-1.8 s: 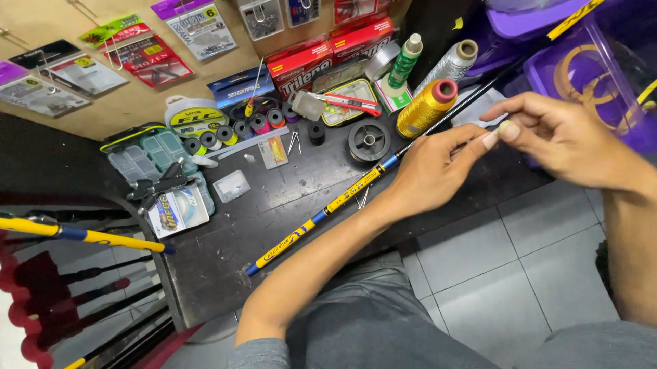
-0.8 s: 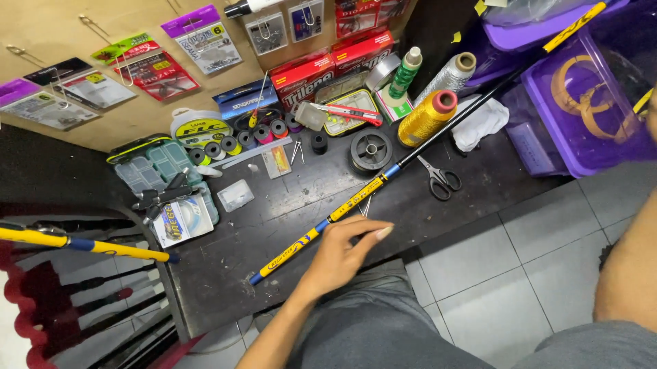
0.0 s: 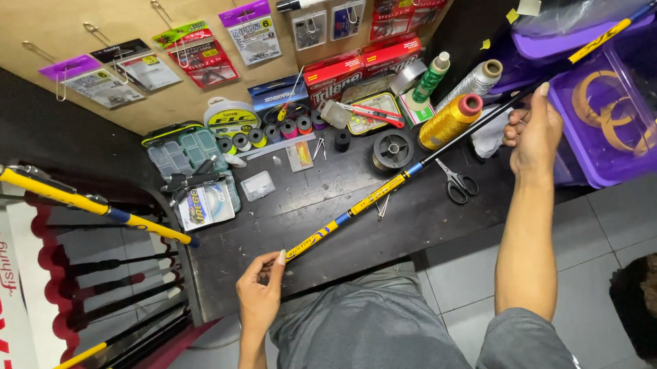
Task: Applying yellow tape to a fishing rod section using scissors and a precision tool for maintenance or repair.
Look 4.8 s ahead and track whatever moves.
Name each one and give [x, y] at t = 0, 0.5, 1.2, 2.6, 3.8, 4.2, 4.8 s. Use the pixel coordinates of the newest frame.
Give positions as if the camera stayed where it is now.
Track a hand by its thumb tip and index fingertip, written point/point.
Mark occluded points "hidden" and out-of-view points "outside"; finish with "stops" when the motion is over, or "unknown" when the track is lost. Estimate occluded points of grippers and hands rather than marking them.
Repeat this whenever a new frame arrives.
yellow, blue and black fishing rod: [489, 117] [490, 119] [482, 184] [465, 214] [454, 210] [455, 209] [405, 182]
thin roll of yellow tape: [649, 137] [649, 137] hidden hidden hidden hidden [580, 142]
left hand: [282, 257]/[285, 254] [297, 262]/[287, 247] [340, 267]/[336, 243] [367, 289]/[361, 289] [362, 288]/[357, 288] [362, 287]/[356, 289] [341, 285]/[325, 289]
right hand: [546, 83]/[526, 102] [544, 77]/[521, 94] [540, 137]/[510, 154] unknown

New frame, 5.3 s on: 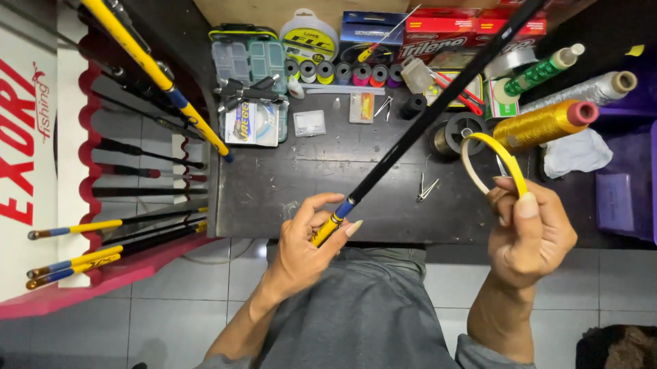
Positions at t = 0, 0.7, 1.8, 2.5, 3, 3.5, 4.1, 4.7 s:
yellow, blue and black fishing rod: [431, 115] [434, 100] [456, 113] [451, 109] [452, 108] [456, 111] [452, 114] [457, 107]
thin roll of yellow tape: [494, 169] [439, 185] [453, 208] [451, 208] [451, 209] [455, 212] [456, 197] [449, 181]
left hand: [354, 228]/[343, 202] [374, 223]/[372, 194] [377, 196]/[392, 215] [385, 195]/[396, 207] [386, 198]/[398, 207] [396, 199]/[401, 206] [389, 200]/[399, 212] [385, 194]/[401, 215]
right hand: [525, 201]/[507, 185] [471, 198]/[462, 177] [423, 205]/[424, 201] [415, 196]/[419, 198] [415, 197]/[421, 204] [415, 197]/[421, 204] [445, 214]/[451, 227] [433, 194]/[464, 231]

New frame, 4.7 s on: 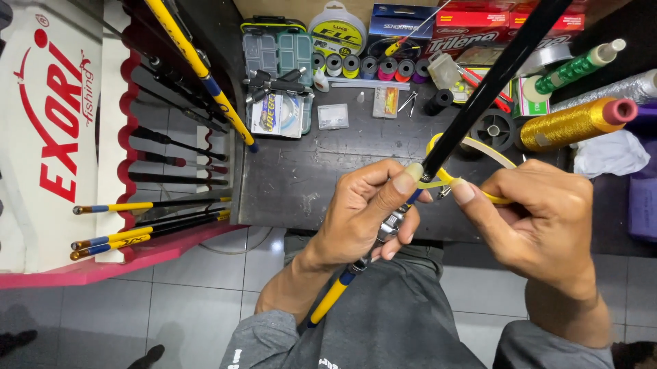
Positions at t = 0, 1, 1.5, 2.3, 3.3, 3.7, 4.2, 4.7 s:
yellow, blue and black fishing rod: [489, 92] [480, 86] [481, 88] [481, 87] [480, 93] [494, 95] [501, 97] [506, 98]
thin roll of yellow tape: [475, 169] [475, 171] [471, 170] [467, 176] [471, 188] [467, 183] [464, 186] [462, 186]
left hand: [411, 178]/[425, 200] [424, 206]/[409, 193] [417, 201]/[423, 199] [412, 200]/[424, 206] [425, 215]/[405, 194] [423, 218]/[419, 206] [428, 231]/[425, 199] [422, 219]/[429, 219]
right hand: [459, 182]/[488, 220] [465, 182]/[492, 219] [459, 181]/[490, 221] [457, 187]/[483, 223] [464, 205]/[493, 241] [456, 196]/[493, 237] [454, 201]/[493, 240] [452, 199]/[488, 240]

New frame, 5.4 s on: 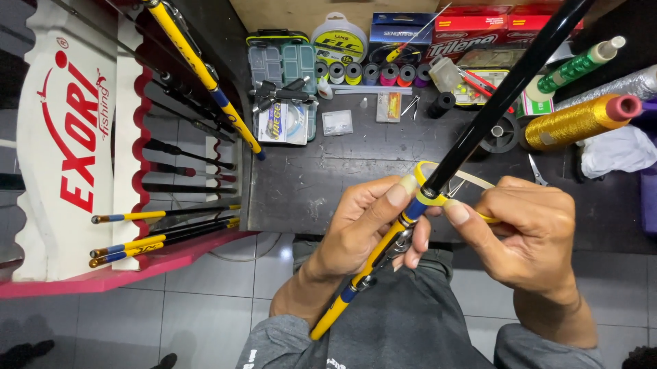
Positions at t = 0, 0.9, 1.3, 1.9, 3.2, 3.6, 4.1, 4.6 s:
yellow, blue and black fishing rod: [499, 103] [503, 102] [467, 111] [423, 131] [437, 128] [456, 131] [475, 131] [427, 128]
thin roll of yellow tape: [461, 191] [462, 189] [443, 188] [411, 215] [410, 213] [415, 217] [428, 221] [413, 218]
black-handled scissors: [538, 174] [538, 174] [538, 174] [538, 174] [529, 204] [486, 229] [468, 234] [507, 194]
left hand: [404, 188]/[436, 212] [428, 211]/[432, 219] [411, 207]/[420, 211] [403, 216]/[401, 216] [409, 221]/[406, 218] [414, 226]/[410, 225] [424, 225]/[419, 226] [406, 219]/[403, 217]
right hand: [450, 200]/[492, 242] [450, 202]/[485, 241] [442, 203]/[471, 238] [480, 204]/[465, 184] [546, 229]/[534, 186] [522, 230]/[492, 198] [503, 213]/[501, 223] [531, 211]/[512, 172]

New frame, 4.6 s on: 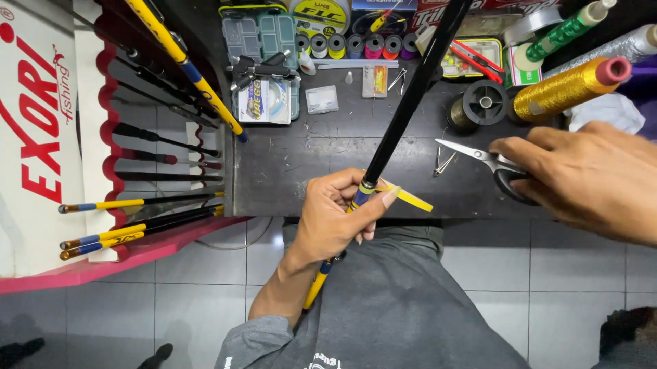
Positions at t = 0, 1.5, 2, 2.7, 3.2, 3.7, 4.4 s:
yellow, blue and black fishing rod: [413, 97] [419, 71] [433, 67] [440, 68] [444, 65] stops
thin roll of yellow tape: [400, 194] [445, 184] [426, 172] [431, 173] [437, 171] [439, 170] [441, 166]
black-handled scissors: [496, 165] [456, 159] stops
left hand: [393, 196]/[390, 194] [379, 173]/[376, 174] [370, 165]/[392, 175] [364, 157]/[384, 178] [376, 155]/[381, 185] [379, 155]/[386, 182] [387, 161]/[386, 178]
right hand: [520, 183]/[500, 144] [488, 154]/[462, 148] [462, 155]/[444, 148] [431, 166]/[426, 167] [409, 167]/[413, 174] [410, 167]/[416, 170] [404, 163]/[410, 166]

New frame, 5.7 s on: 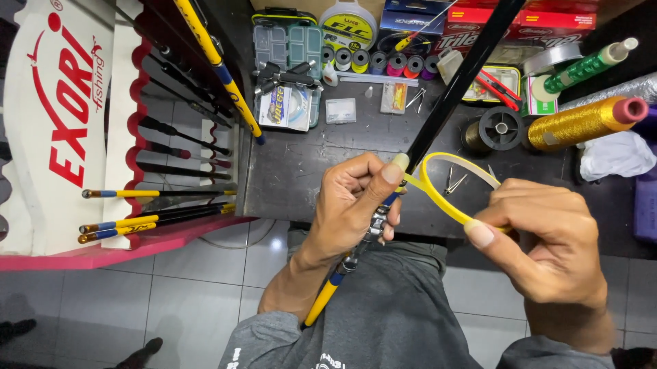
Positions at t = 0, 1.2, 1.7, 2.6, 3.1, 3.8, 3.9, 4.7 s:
yellow, blue and black fishing rod: [454, 92] [465, 102] [472, 101] [481, 100] [499, 107] [506, 107] [506, 107] [518, 109]
thin roll of yellow tape: [463, 191] [487, 189] [487, 190] [494, 197] [485, 196] stops
left hand: [400, 171]/[390, 196] [404, 170]/[408, 201] [422, 228]/[408, 201] [429, 213]/[404, 193] [426, 224]/[421, 212] [418, 220]/[430, 218] [420, 217]/[433, 215] [424, 227]/[437, 188]
right hand: [466, 224]/[482, 243] [480, 194]/[509, 232] [478, 199]/[519, 239] [488, 211]/[531, 252] [479, 207]/[521, 246] [477, 209]/[519, 247] stops

